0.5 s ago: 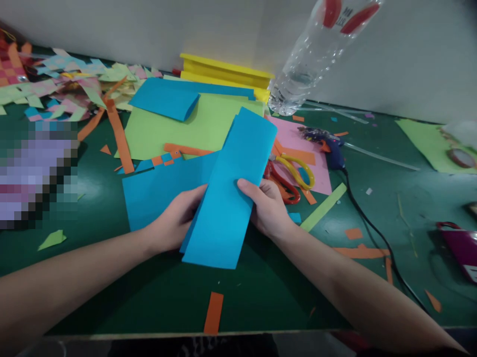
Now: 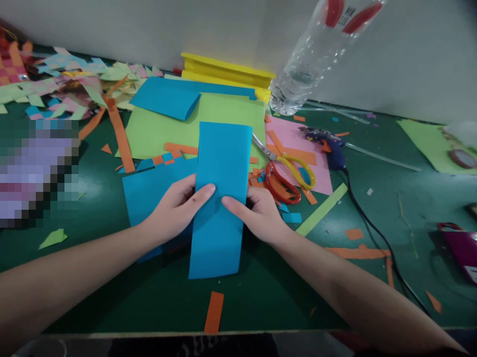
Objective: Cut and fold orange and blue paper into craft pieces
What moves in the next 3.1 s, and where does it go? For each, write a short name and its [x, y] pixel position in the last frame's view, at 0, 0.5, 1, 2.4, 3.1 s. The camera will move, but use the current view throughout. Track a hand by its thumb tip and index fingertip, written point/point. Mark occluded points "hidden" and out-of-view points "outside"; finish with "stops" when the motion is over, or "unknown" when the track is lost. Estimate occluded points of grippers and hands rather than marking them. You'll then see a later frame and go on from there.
left hand: [217, 185]/[220, 189] [220, 190]/[206, 209] [219, 190]/[200, 212] [217, 192]/[191, 211] [219, 197]/[190, 214]
right hand: [223, 200]/[217, 206] [225, 194]/[224, 200] [224, 197]/[221, 197] [222, 198]/[229, 213] [221, 199]/[233, 215]

